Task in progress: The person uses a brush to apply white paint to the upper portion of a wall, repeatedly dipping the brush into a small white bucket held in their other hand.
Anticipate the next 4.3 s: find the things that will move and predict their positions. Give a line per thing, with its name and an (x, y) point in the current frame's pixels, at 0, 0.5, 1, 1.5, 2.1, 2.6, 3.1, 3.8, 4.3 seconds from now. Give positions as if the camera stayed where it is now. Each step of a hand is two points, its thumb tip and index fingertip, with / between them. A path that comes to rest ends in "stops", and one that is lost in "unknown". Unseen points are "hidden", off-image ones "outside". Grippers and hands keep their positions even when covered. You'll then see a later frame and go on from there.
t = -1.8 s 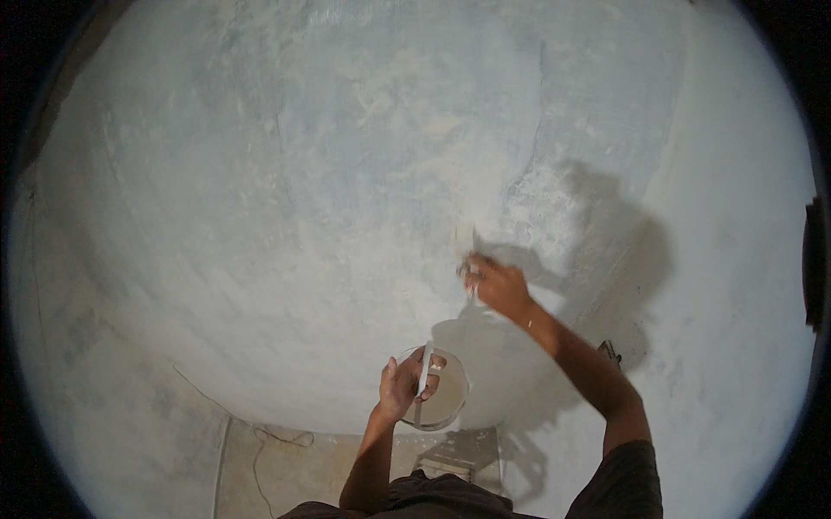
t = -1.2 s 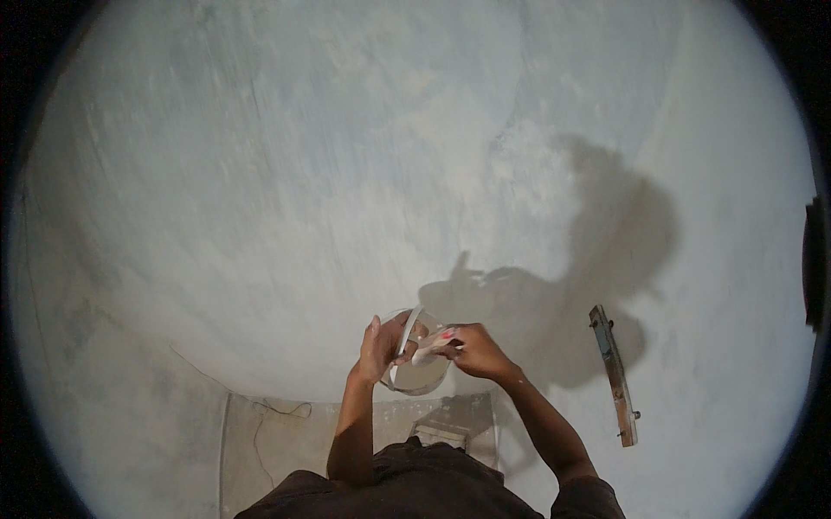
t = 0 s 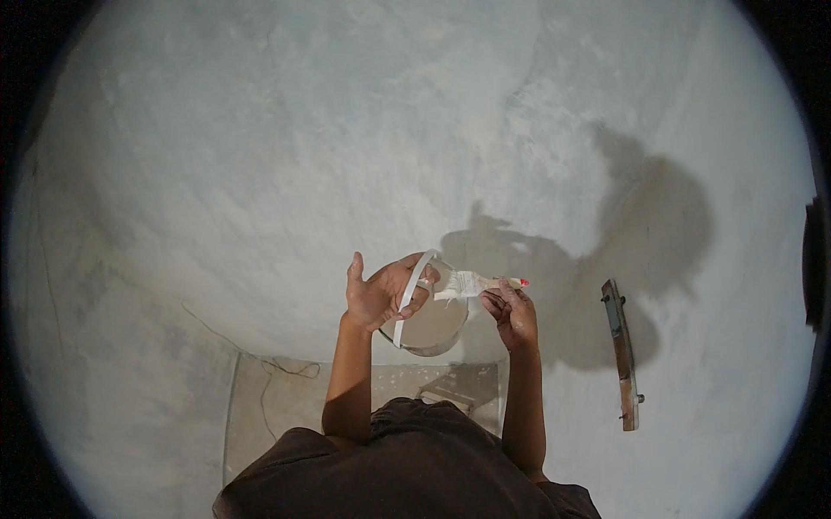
small white paint bucket: (423, 315) (432, 324) (436, 326) (435, 327) (436, 320) (435, 314) (434, 317) (437, 315) (440, 307)
paintbrush with red-tipped handle: (478, 284) (506, 265) (581, 101) (566, 10) outside (531, 137) (540, 14) (539, 4) (507, 220)
left hand: (346, 252)/(440, 260) (348, 246)/(446, 260) (343, 238)/(440, 256) (349, 241)/(439, 261) (351, 242)/(439, 260) (354, 237)/(441, 260) (356, 237)/(439, 261) (356, 235)/(440, 258) (361, 234)/(442, 259)
right hand: (506, 281)/(495, 282) (534, 277)/(524, 271) (594, 106)/(590, 97) (582, 28)/(566, 6) (575, 1)/outside (543, 138)/(533, 130) (561, 44)/(540, 23) (549, 26)/(536, 5) (521, 233)/(512, 218)

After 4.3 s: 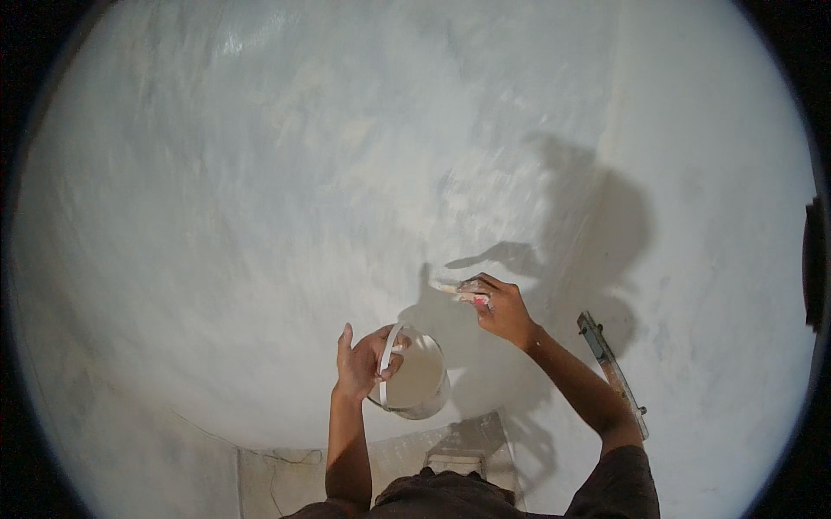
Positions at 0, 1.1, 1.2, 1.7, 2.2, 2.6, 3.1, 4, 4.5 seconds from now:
paintbrush with red-tipped handle: (460, 292) (423, 358) (445, 346) (477, 316) (487, 205) (478, 230) (464, 238) (463, 235) (471, 246)
right hand: (473, 301)/(463, 290) (431, 359)/(425, 351) (457, 342)/(453, 336) (501, 326)/(495, 321) (492, 225)/(486, 211) (491, 244)/(482, 228) (469, 260)/(464, 253) (471, 237)/(460, 233) (478, 263)/(469, 256)

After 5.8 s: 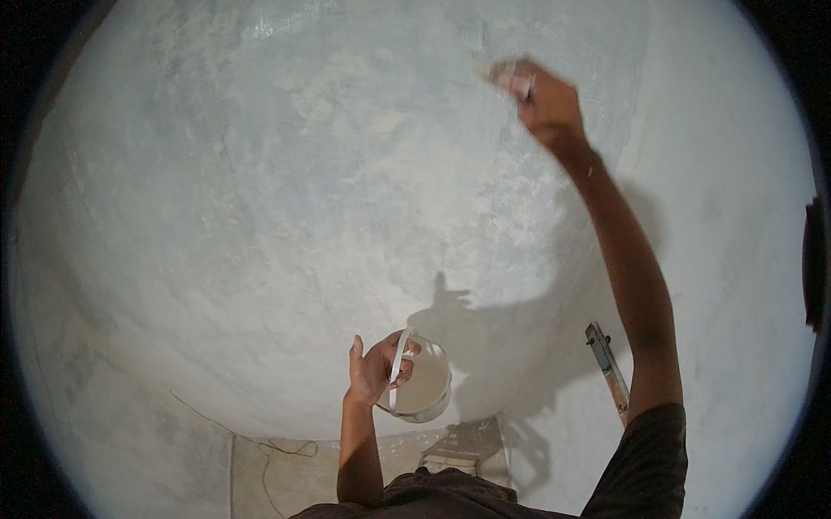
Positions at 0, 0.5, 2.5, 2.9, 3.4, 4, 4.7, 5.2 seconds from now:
small white paint bucket: (414, 380) (412, 379) (460, 398) (483, 402) (553, 454) outside hidden hidden
paintbrush with red-tipped handle: (500, 77) (494, 135) hidden (494, 402) (587, 470) hidden hidden hidden
left hand: (350, 334)/(418, 340) (347, 336)/(413, 345) (412, 342)/(474, 374) (447, 335)/(503, 376) (579, 361)/(589, 422) (747, 446)/(708, 509) unknown
right hand: (518, 91)/(499, 79) (514, 142)/(489, 130) (440, 408)/(438, 402) (496, 412)/(497, 406) (612, 480)/(602, 476) unknown

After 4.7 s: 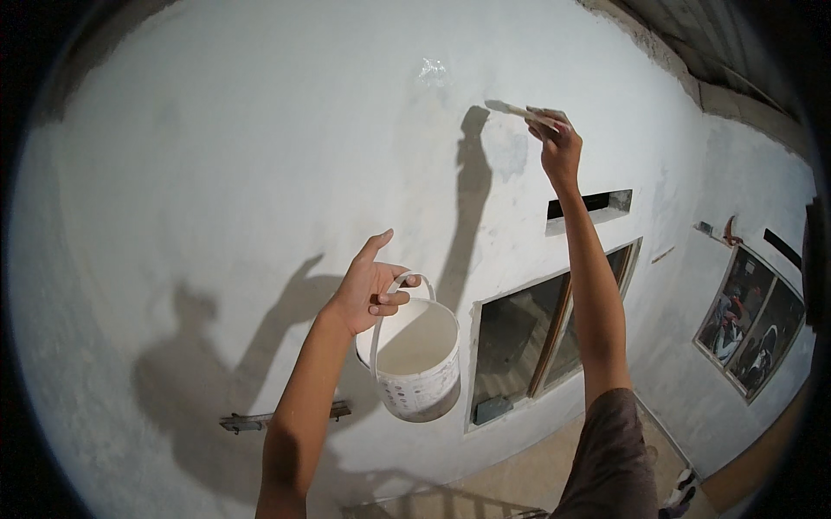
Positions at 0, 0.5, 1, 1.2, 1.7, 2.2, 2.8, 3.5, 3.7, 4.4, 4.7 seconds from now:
small white paint bucket: (412, 359) (430, 358) (423, 354) (423, 351) (423, 360) (420, 360) (417, 360) (418, 357) (413, 358) stops
paintbrush with red-tipped handle: (522, 113) (506, 122) (502, 96) (507, 122) (499, 101) (510, 61) (498, 81) (472, 81) (473, 78) (474, 94) (478, 187)
left hand: (387, 228)/(419, 281) (393, 219)/(432, 271) (391, 215)/(429, 269) (388, 215)/(426, 269) (383, 214)/(425, 268) (382, 214)/(426, 269) (379, 219)/(422, 272) (372, 220)/(417, 270) (367, 222)/(412, 271) (363, 224)/(410, 273) (361, 226)/(406, 276)
right hand: (540, 123)/(534, 112) (524, 121)/(515, 113) (519, 100)/(511, 93) (516, 120)/(512, 115) (518, 105)/(509, 98) (514, 68)/(507, 62) (511, 84)/(501, 80) (486, 80)/(480, 76) (485, 85)/(479, 78) (495, 97)/(483, 90) (501, 189)/(488, 182)

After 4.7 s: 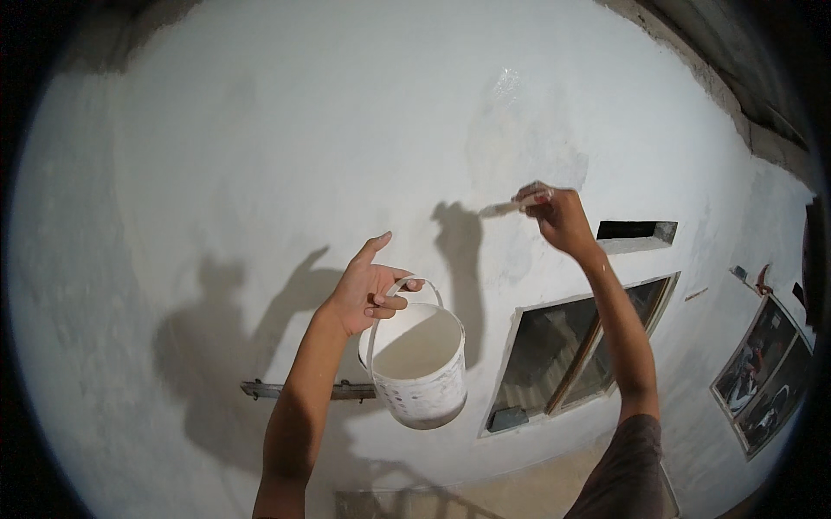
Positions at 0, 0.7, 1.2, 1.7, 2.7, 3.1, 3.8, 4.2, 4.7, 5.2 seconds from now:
small white paint bucket: (414, 365) (405, 373) (408, 363) (407, 358) (399, 365) (397, 360) (404, 362) (404, 358) (403, 361) (410, 356)
paintbrush with red-tipped handle: (513, 205) (388, 396) (438, 343) (472, 335) (401, 363) (443, 347) (493, 317) (513, 241) (508, 270) (510, 247)
left hand: (386, 230)/(425, 284) (383, 262)/(414, 314) (384, 250)/(407, 303) (382, 243)/(406, 298) (388, 274)/(422, 324) (384, 265)/(417, 317) (379, 266)/(421, 312) stops
right hand: (537, 210)/(524, 201) (401, 400)/(395, 401) (459, 329)/(450, 325) (503, 334)/(493, 332) (412, 365)/(408, 360) (466, 337)/(460, 339) (514, 333)/(508, 328) (526, 273)/(520, 254) (528, 288)/(515, 270) (526, 278)/(512, 257)

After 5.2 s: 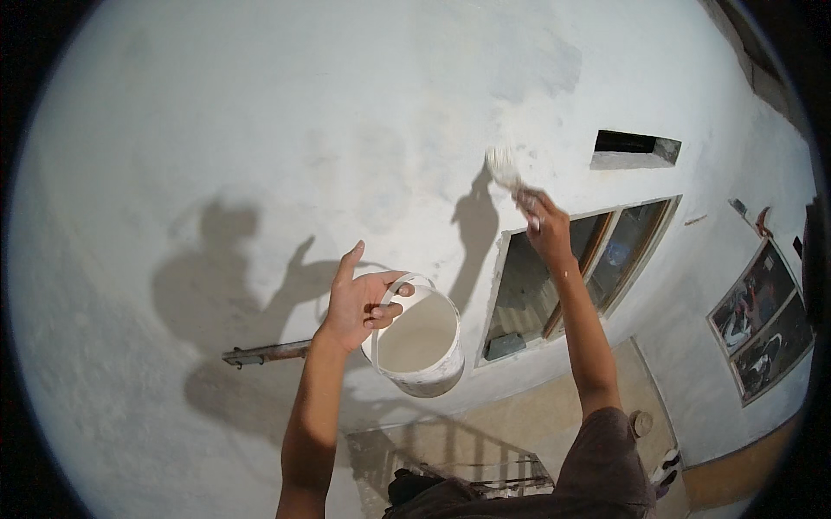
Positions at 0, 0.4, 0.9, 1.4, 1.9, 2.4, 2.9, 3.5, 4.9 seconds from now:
paintbrush with red-tipped handle: (512, 183) (511, 210) (502, 230) (513, 171) (518, 158) (515, 187) (536, 140) (547, 147) (519, 221)
right hand: (532, 217)/(516, 195) (528, 225)/(513, 208) (518, 254)/(505, 238) (532, 208)/(517, 184) (537, 174)/(520, 161) (541, 204)/(524, 190) (556, 176)/(541, 151) (563, 168)/(549, 153) (543, 237)/(529, 223)

